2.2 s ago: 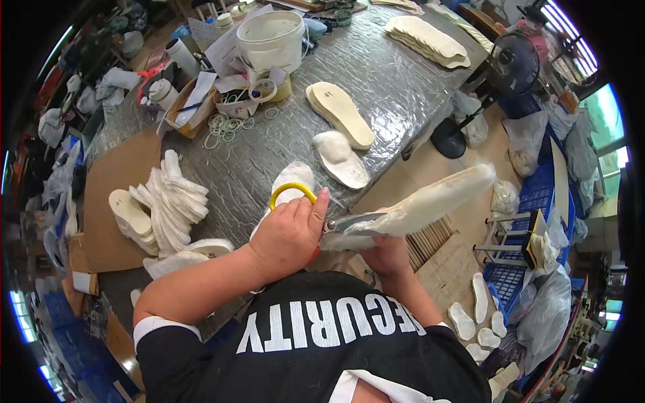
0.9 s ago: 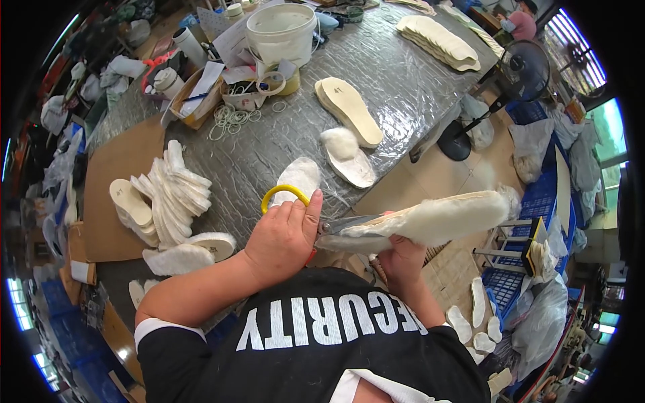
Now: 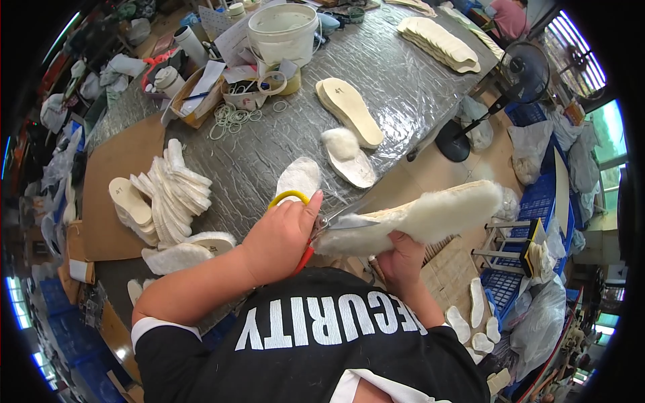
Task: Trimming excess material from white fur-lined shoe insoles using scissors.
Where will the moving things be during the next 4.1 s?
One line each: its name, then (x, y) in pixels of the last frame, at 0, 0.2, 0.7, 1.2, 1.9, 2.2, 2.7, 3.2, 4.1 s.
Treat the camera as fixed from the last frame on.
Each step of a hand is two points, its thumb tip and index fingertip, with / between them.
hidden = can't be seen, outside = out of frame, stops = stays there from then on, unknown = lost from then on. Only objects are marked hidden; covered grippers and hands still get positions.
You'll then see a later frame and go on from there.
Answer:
scissors with yellow and red handles: (319, 224) (303, 206) (337, 208) (301, 234) (318, 227) (327, 225) stops
white fur-lined insole: (411, 220) (402, 216) (395, 207) (413, 216) (419, 214) (417, 216) (412, 213) (410, 213) (409, 217)
left hand: (303, 230)/(316, 193) (315, 231)/(315, 182) (333, 230)/(337, 197) (288, 240)/(294, 204) (299, 235)/(310, 197) (307, 235)/(313, 195) (308, 225)/(312, 188) (302, 236)/(308, 197) (305, 227)/(308, 191)
right hand: (389, 231)/(397, 207) (383, 234)/(392, 203) (353, 239)/(353, 204) (372, 223)/(388, 204) (368, 221)/(377, 205) (368, 221)/(365, 208) (364, 227)/(371, 201) (366, 226)/(375, 200) (357, 228)/(357, 218)

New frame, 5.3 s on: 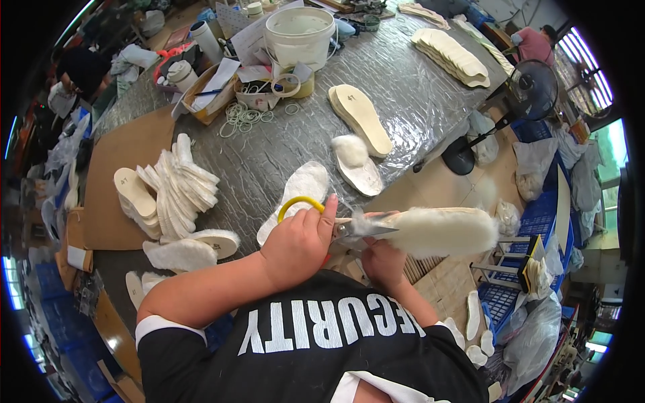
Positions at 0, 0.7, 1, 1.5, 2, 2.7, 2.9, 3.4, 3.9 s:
scissors with yellow and red handles: (340, 228) (364, 207) (352, 207) (325, 239) (340, 237) (349, 234) (349, 232) stops
left hand: (319, 237)/(332, 198) (360, 229)/(366, 194) (360, 223)/(360, 186) (304, 251)/(319, 220) (319, 244)/(333, 211) (324, 242)/(336, 205) (328, 236)/(339, 201) (326, 240)/(336, 203) (331, 236)/(340, 202)
right hand: (362, 231)/(370, 223) (371, 239)/(373, 220) (375, 233)/(381, 219) (389, 231)/(401, 215) (379, 237)/(387, 221) (385, 240)/(397, 214) (382, 241)/(395, 216) (380, 239)/(391, 216) (377, 240)/(388, 214)

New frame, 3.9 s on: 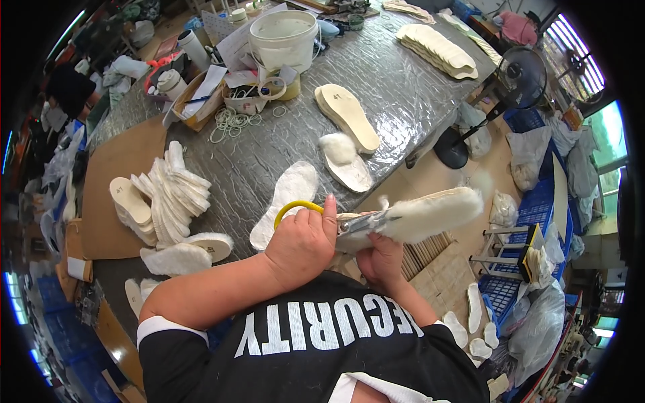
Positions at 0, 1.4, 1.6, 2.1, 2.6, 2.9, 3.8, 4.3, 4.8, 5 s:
scissors with yellow and red handles: (342, 227) (354, 196) (344, 197) (358, 235) (362, 230) (360, 229) (358, 227) (360, 229) (337, 198) (363, 202)
white fur-lined insole: (403, 220) (396, 228) (413, 231) (417, 232) (413, 228) (407, 225) (401, 225) (394, 225) (402, 225) (388, 229)
left hand: (319, 233)/(326, 198) (365, 208)/(366, 194) (339, 208)/(336, 186) (338, 241)/(346, 216) (341, 239)/(352, 204) (338, 241)/(348, 206) (334, 241)/(341, 202) (335, 242)/(345, 204) (342, 217)/(338, 182) (370, 226)/(369, 193)
right hand: (366, 234)/(376, 208) (382, 244)/(383, 219) (406, 237)/(403, 219) (402, 235)/(404, 218) (399, 234)/(390, 215) (395, 233)/(381, 214) (382, 231)/(367, 214) (369, 230)/(353, 218) (396, 234)/(388, 213) (382, 247)/(371, 221)

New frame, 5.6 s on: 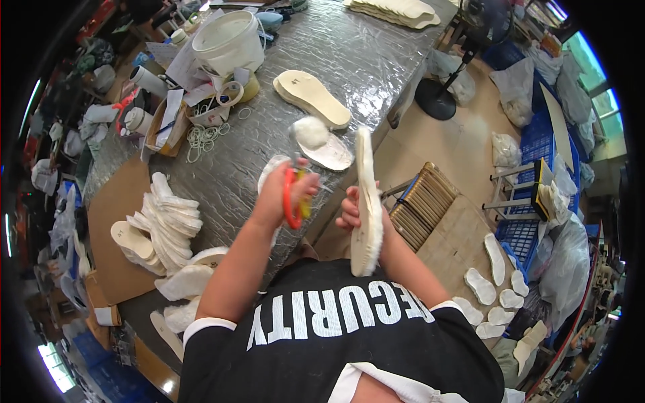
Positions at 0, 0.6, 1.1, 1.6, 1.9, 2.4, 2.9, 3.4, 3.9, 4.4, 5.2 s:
scissors with yellow and red handles: (294, 176) (302, 199) (285, 202) (264, 213) (284, 222) (291, 212) (300, 209) (302, 207) (261, 192) (280, 198) (218, 208)
white fur-lined insole: (367, 201) (319, 197) (323, 194) (343, 186) (343, 181) (341, 184) (344, 189) (346, 187) (355, 196) (320, 191) (269, 220)
left hand: (314, 177)/(305, 163) (299, 215)/(288, 177) (289, 228)/(271, 179) (274, 226)/(259, 189) (270, 240)/(264, 204) (273, 232)/(267, 195) (279, 226)/(276, 190) (282, 227)/(276, 188) (281, 205)/(267, 175) (309, 202)/(293, 184) (247, 215)/(238, 196)
right hand: (377, 183)/(350, 194) (325, 210)/(333, 171) (331, 206)/(335, 181) (339, 189)/(337, 169) (343, 187)/(344, 173) (340, 193)/(328, 177) (340, 200)/(322, 185) (336, 199)/(323, 185) (363, 196)/(351, 178) (317, 173)/(304, 178) (279, 222)/(282, 222)

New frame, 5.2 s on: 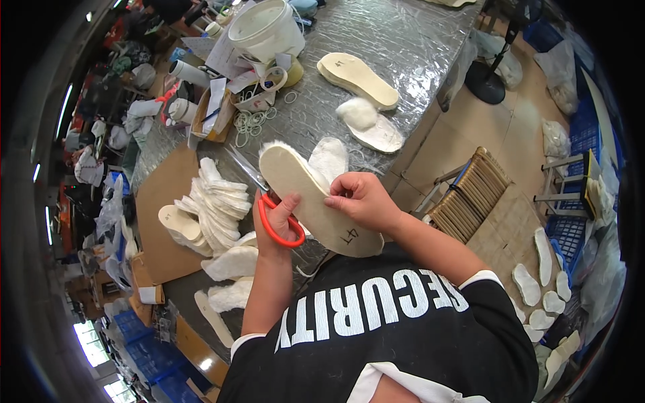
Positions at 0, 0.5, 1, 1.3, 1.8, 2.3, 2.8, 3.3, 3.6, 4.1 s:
scissors with yellow and red handles: (265, 189) (275, 170) (308, 161) (294, 176) (324, 201) (332, 195) (337, 194) (338, 199) (338, 197) (312, 204)
white fur-lined insole: (316, 201) (320, 193) (339, 190) (357, 179) (389, 174) (394, 170) (391, 176) (390, 179) stops
left hand: (295, 195)/(286, 177) (295, 174)/(293, 154) (325, 162)/(314, 148) (313, 182)/(298, 164) (309, 222)/(304, 183) (317, 214)/(315, 175) (319, 209)/(317, 170) (317, 219)/(315, 180) (320, 212)/(317, 173) (317, 213)/(312, 174)
right hand: (327, 203)/(330, 203) (321, 186)/(323, 191) (330, 191)/(324, 186) (358, 175)/(367, 160) (387, 184)/(383, 162) (389, 178)/(392, 156) (387, 185)/(380, 164) (387, 189)/(382, 168) (385, 189)/(380, 168) (396, 180)/(389, 165)

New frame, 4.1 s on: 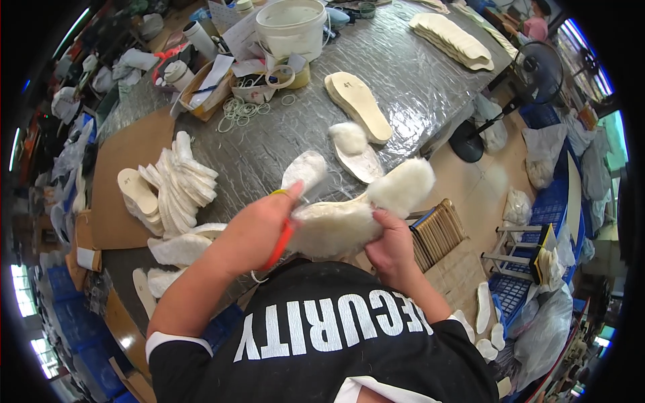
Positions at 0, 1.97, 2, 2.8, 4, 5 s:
scissors with yellow and red handles: (290, 214) (323, 233) (322, 228) (321, 196) stops
white fur-lined insole: (365, 213) (361, 181) (362, 182) (389, 177) (399, 170) (395, 173)
left hand: (291, 224)/(299, 185) (343, 246)/(332, 202) (340, 244)/(330, 201) (330, 214)/(318, 168) (310, 208)/(306, 171) (310, 208)/(305, 171)
right hand: (372, 212)/(369, 196) (367, 197)/(327, 181) (367, 195)/(326, 182) (377, 209)/(350, 171) (369, 193)/(366, 162) (367, 194)/(360, 170)

